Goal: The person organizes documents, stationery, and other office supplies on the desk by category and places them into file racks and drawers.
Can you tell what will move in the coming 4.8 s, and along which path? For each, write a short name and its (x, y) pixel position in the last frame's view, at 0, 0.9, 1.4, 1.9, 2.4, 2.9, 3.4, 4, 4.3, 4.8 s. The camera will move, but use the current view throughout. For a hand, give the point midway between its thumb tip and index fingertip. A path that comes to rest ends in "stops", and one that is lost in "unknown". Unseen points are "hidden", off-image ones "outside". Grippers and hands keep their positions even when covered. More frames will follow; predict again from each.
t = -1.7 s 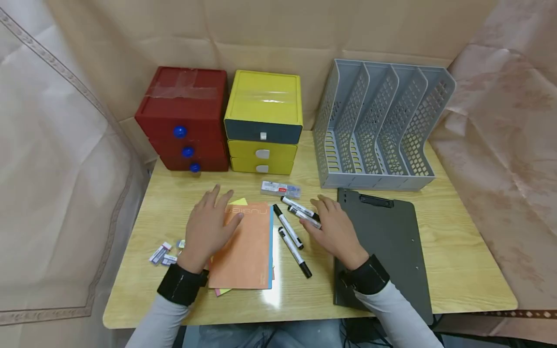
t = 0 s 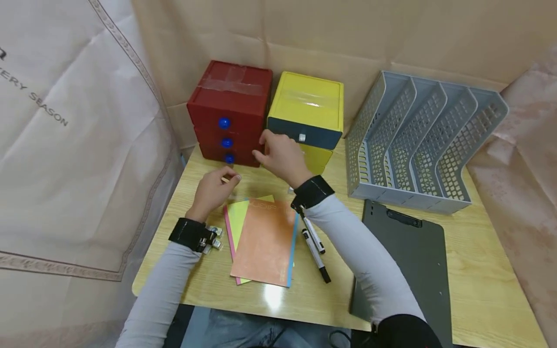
red top drawer with blue knob: (225, 120) (223, 124) (217, 137) (219, 139) stops
clear plastic stationery case: (310, 192) (310, 192) (310, 192) (310, 192) (309, 191) (308, 191) (314, 189) (311, 156) (289, 132) (261, 126)
left hand: (241, 177) (223, 188) (205, 170) (213, 162) stops
right hand: (259, 148) (220, 134) (210, 159) (211, 165) (287, 176) (319, 195) (325, 196) (326, 166) (306, 143) (279, 134)

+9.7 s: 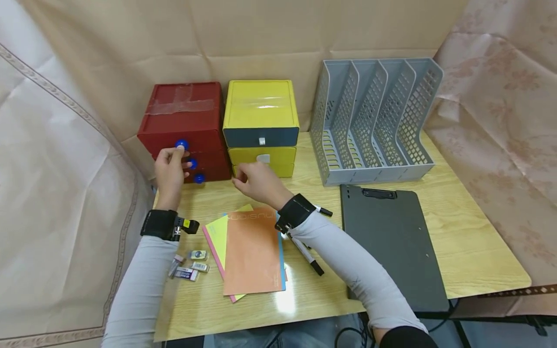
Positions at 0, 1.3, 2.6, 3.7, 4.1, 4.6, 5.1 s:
yellow middle drawer with white handle: (263, 157) (263, 157) (260, 156) (260, 166) stops
left hand: (183, 149) (227, 173) (258, 159) (229, 170) stops
right hand: (238, 182) (276, 177) (269, 161) (270, 179) (271, 182) (273, 185) (307, 192)

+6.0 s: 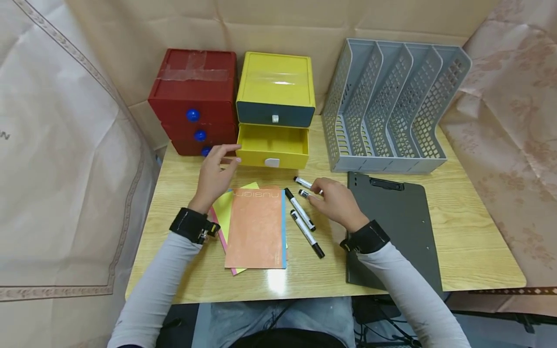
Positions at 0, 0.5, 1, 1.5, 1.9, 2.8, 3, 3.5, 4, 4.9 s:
white marker with black cap: (309, 196) (317, 201) (319, 204) (323, 181) (294, 141) (270, 149) hidden hidden hidden hidden
white marker with black cap: (309, 186) (309, 186) (309, 186) (309, 186) (309, 186) (309, 186) (309, 186) (309, 186) (309, 186) (319, 193)
right hand: (311, 195) (324, 201) (329, 210) (333, 189) (305, 149) (282, 151) (282, 154) (281, 153) (313, 140) (323, 194)

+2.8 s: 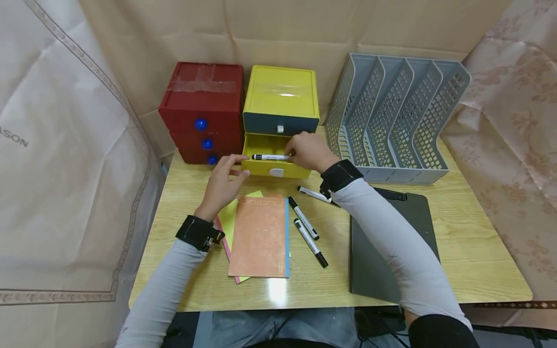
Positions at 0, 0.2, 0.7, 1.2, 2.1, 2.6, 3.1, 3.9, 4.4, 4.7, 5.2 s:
white marker with black cap: (319, 196) (319, 196) (319, 196) (319, 196) (321, 200) (335, 196) (336, 155) (276, 151) (274, 161) hidden hidden
right hand: (286, 159) (286, 162) (285, 161) (317, 149) (326, 202) (340, 198) (339, 158) (284, 153) (284, 158) (284, 156) (293, 156)

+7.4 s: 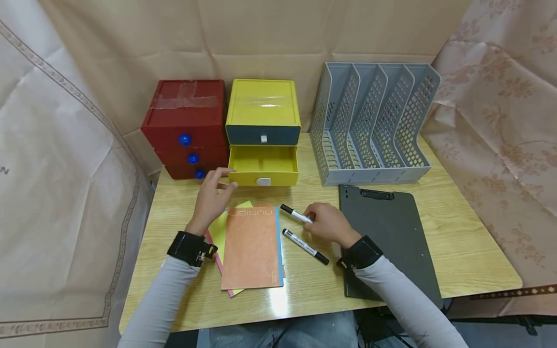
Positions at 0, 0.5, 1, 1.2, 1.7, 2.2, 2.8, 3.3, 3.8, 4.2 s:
white marker with black cap: (301, 217) (294, 196) (279, 163) (270, 160) (261, 165) (260, 164) (258, 171) stops
right hand: (306, 222) (305, 201) (288, 165) (277, 160) (269, 163) (269, 164) (272, 169) (288, 198) (306, 242) (306, 250)

